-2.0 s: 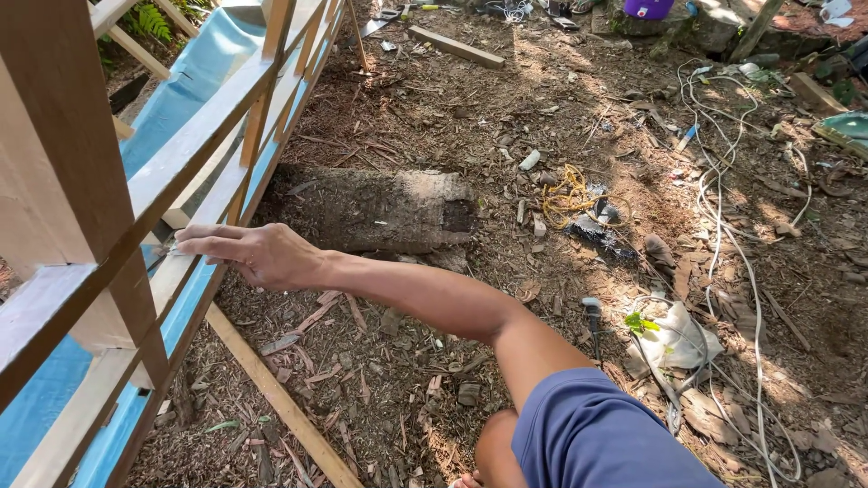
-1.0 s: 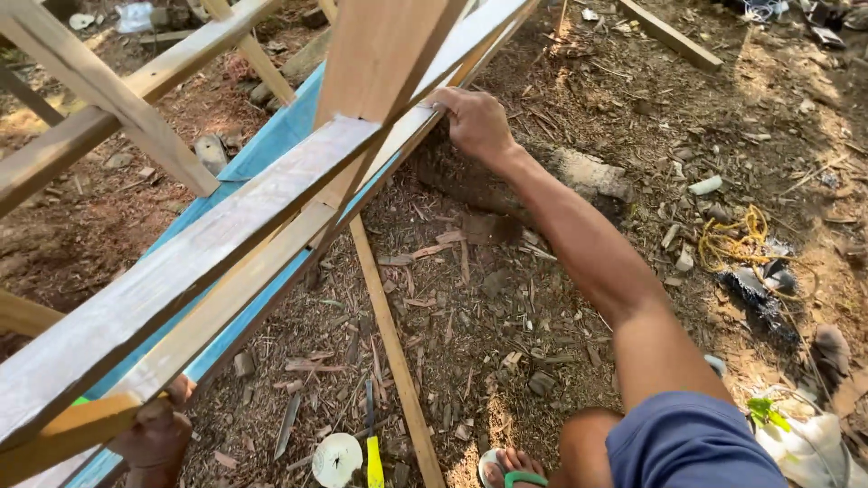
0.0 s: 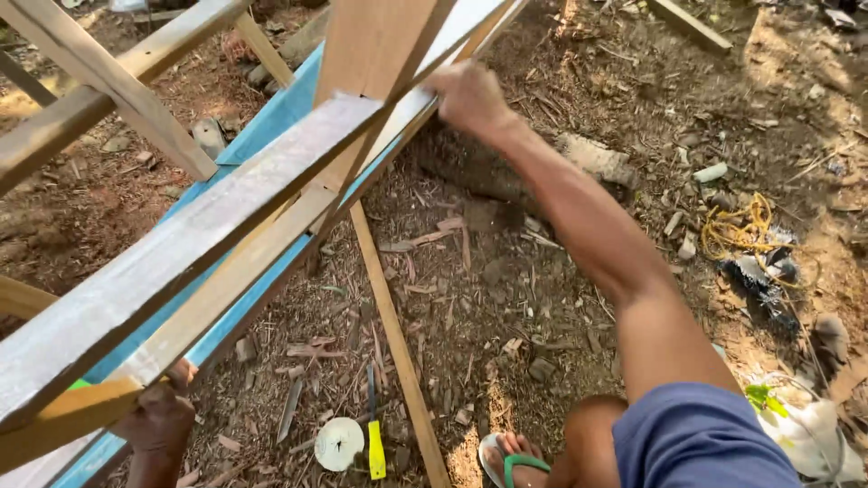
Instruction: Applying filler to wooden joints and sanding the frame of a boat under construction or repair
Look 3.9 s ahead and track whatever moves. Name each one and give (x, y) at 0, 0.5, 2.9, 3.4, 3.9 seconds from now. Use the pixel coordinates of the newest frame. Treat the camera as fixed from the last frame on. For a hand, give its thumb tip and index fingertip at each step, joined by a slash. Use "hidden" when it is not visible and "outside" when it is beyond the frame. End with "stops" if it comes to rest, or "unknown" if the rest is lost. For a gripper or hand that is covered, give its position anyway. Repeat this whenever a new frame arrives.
small folded piece of sandpaper: (427, 85) (424, 79) (436, 92) (418, 110) (440, 91)
left hand: (143, 367)/(134, 379) (151, 370)/(134, 385) (176, 354)/(174, 357) (156, 372)/(159, 359) (135, 374)/(164, 351)
right hand: (458, 76)/(425, 74) (426, 87)/(404, 91) (450, 100)/(427, 87) (442, 104)/(421, 105) (436, 93)/(424, 94)

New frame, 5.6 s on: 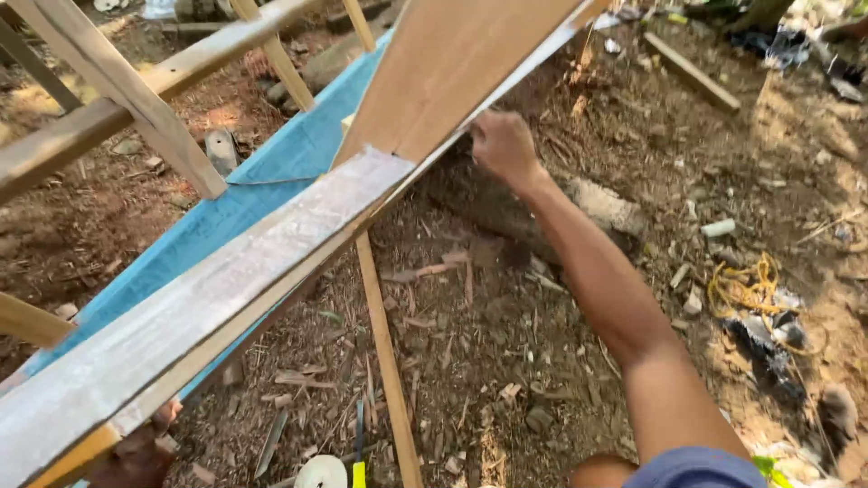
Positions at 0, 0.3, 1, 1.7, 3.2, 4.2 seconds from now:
small folded piece of sandpaper: (472, 127) (467, 122) (462, 129) (457, 136) (476, 177) outside
left hand: (190, 398)/(154, 428) (114, 394)/(163, 381) (121, 408)/(155, 393) (140, 401)/(139, 403) (78, 424)/(130, 417) (90, 441)/(86, 414)
right hand: (472, 142)/(471, 144) (474, 136)/(461, 141) (458, 120)/(456, 133) (476, 141)/(468, 153) (484, 186)/(483, 169) outside

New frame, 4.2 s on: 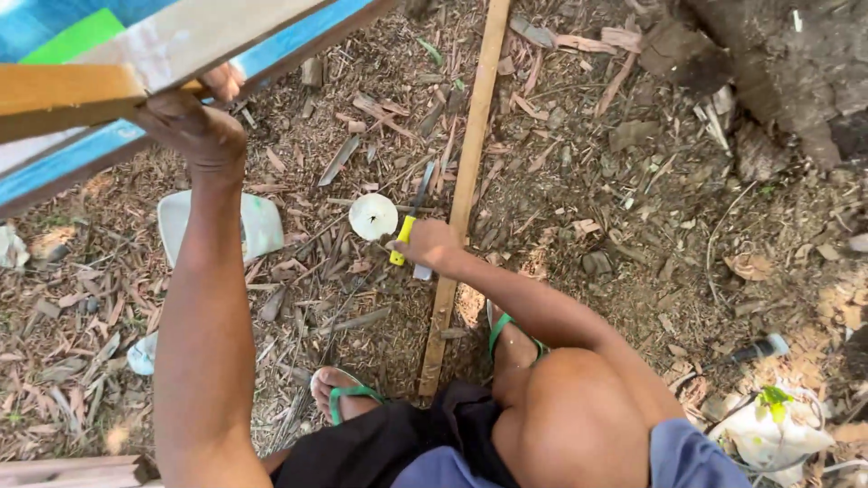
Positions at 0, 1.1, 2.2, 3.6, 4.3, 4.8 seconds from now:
yellow-handled chisel: (410, 221) (804, 102) outside outside outside outside
small folded piece of sandpaper: (423, 271) (719, 249) outside outside outside outside
left hand: (160, 89)/(154, 53) (196, 33)/(224, 79) (221, 14)/(242, 58) (176, 78)/(229, 90) (181, 57)/(218, 78) (170, 61)/(213, 90)
right hand: (392, 242)/(423, 254) (758, 175)/(778, 125) outside outside outside outside

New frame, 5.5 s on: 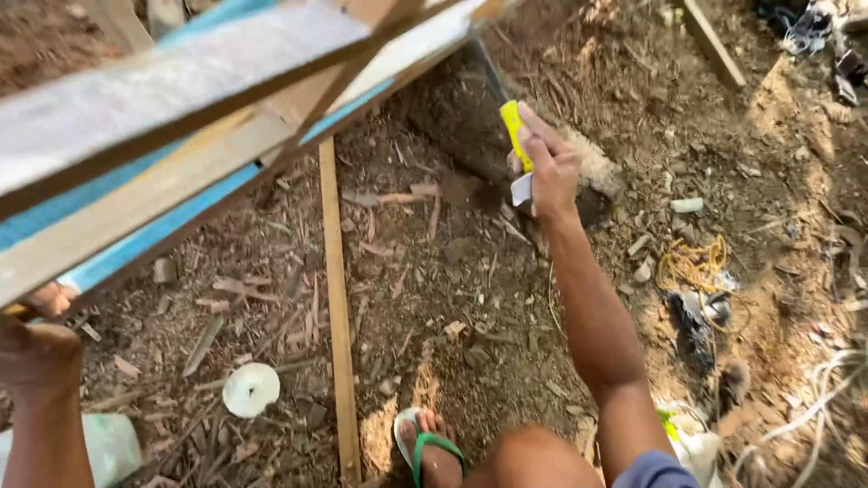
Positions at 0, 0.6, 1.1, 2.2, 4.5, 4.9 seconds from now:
yellow-handled chisel: (507, 106) (518, 90) (513, 88) (418, 292) outside hidden
small folded piece of sandpaper: (522, 190) (534, 173) (534, 170) (435, 358) hidden hidden
right hand: (523, 129)/(524, 103) (532, 117)/(533, 94) (545, 126)/(545, 101) (415, 314)/(406, 311) unknown

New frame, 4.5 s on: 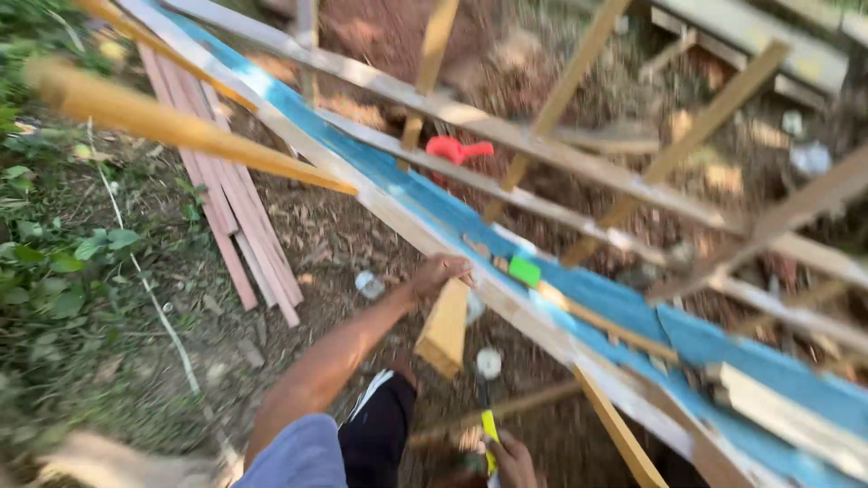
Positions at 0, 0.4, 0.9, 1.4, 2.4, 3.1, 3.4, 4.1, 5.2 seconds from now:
yellow-handled chisel: (488, 418) (514, 475) (574, 329) (546, 320) (505, 284) stops
small folded piece of sandpaper: hidden outside (603, 396) (522, 322) (471, 257) (430, 284) (423, 269) (439, 292) (428, 285)
left hand: (473, 266)/(475, 282) (447, 276)/(452, 266) (425, 311)/(429, 311) (337, 274)/(318, 276) (336, 257)/(320, 265) (338, 245)/(320, 255) (338, 257)/(323, 263) (336, 231)/(331, 253) (326, 248)/(327, 271)
right hand: (484, 470)/(488, 431) outside (573, 341)/(584, 364) (537, 300)/(537, 322) (469, 256)/(475, 256) (436, 290)/(429, 277) (428, 272)/(419, 267) (447, 298)/(436, 293) (434, 290)/(428, 285)

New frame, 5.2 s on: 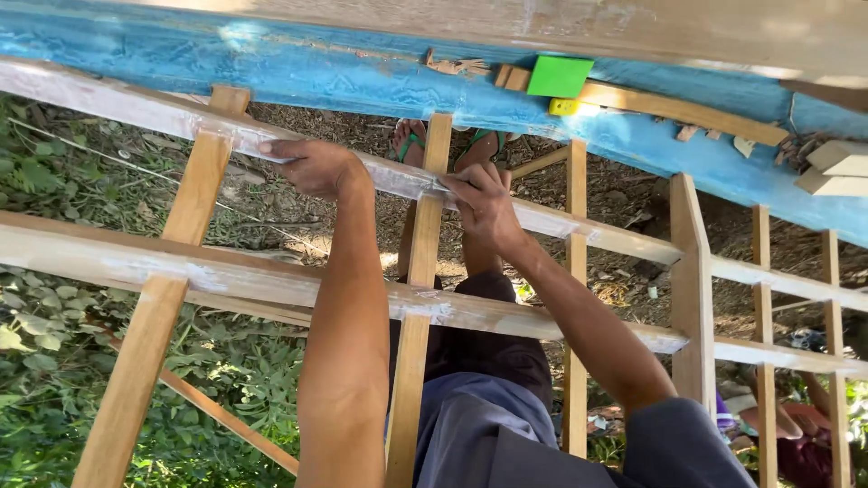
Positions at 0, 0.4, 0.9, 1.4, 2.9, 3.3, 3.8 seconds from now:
small folded piece of sandpaper: (442, 184) (437, 181) (392, 163) (414, 173) (407, 172) stops
right hand: (451, 196)/(443, 182) (448, 191)/(435, 176) (405, 173)/(390, 161) (427, 186)/(413, 173) (415, 185)/(404, 175) (409, 175)/(392, 167) (409, 182)/(398, 170)

